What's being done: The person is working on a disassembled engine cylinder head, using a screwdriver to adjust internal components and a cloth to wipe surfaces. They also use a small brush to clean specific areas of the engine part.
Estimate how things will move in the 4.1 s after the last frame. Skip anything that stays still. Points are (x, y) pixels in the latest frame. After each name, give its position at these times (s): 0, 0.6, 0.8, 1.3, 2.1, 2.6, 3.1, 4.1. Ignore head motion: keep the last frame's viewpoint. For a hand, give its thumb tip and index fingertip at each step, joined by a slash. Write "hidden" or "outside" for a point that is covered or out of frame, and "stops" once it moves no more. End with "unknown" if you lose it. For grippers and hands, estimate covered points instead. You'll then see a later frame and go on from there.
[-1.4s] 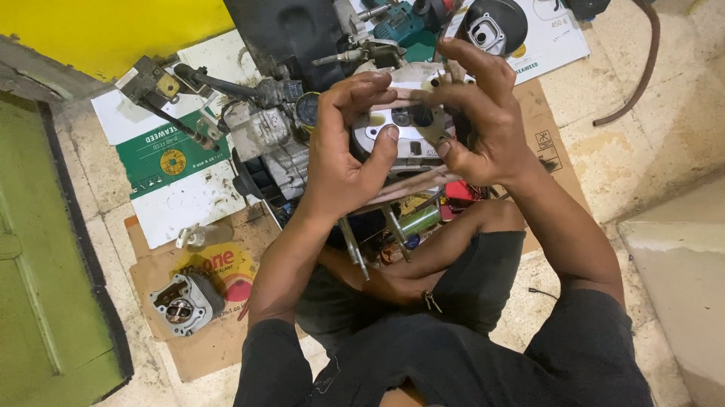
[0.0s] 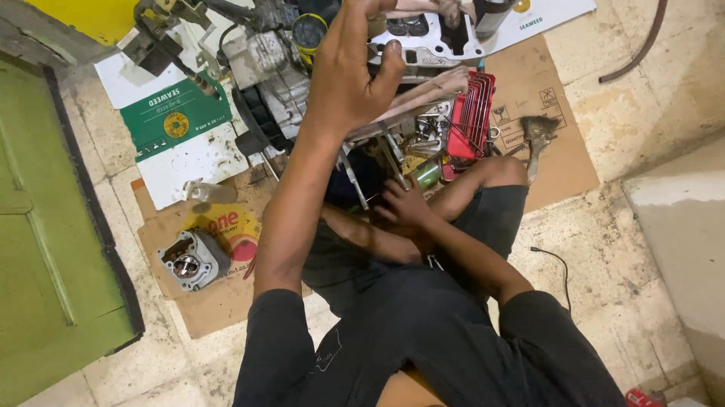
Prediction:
green spray bottle with black nozzle: (424, 176) (427, 174) (434, 172) (447, 148) (529, 85) (533, 77) (530, 75) (515, 81)
right hand: (377, 207)/(383, 195) (380, 185)/(378, 178) (388, 173)/(387, 166) (432, 140)/(430, 119) (505, 25)/outside (452, 22)/outside (448, 14)/outside (464, 14)/outside

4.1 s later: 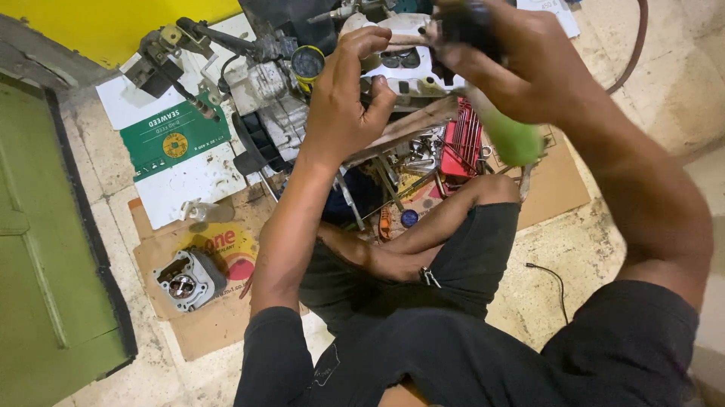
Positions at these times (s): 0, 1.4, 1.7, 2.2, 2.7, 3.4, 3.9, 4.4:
green spray bottle with black nozzle: (502, 113) (441, 164) (416, 169) (417, 168) (414, 163) (414, 163) (414, 163) hidden
thin dark screwdriver: hidden hidden hidden hidden hidden hidden (426, 185) (393, 199)
right hand: (452, 52)/(443, 21) (427, 157)/(427, 139) (415, 153)/(417, 147) (415, 167)/(414, 151) (425, 181)/(433, 164) (423, 173)/(434, 171) (448, 159)/(443, 157) (402, 146)/(397, 141)

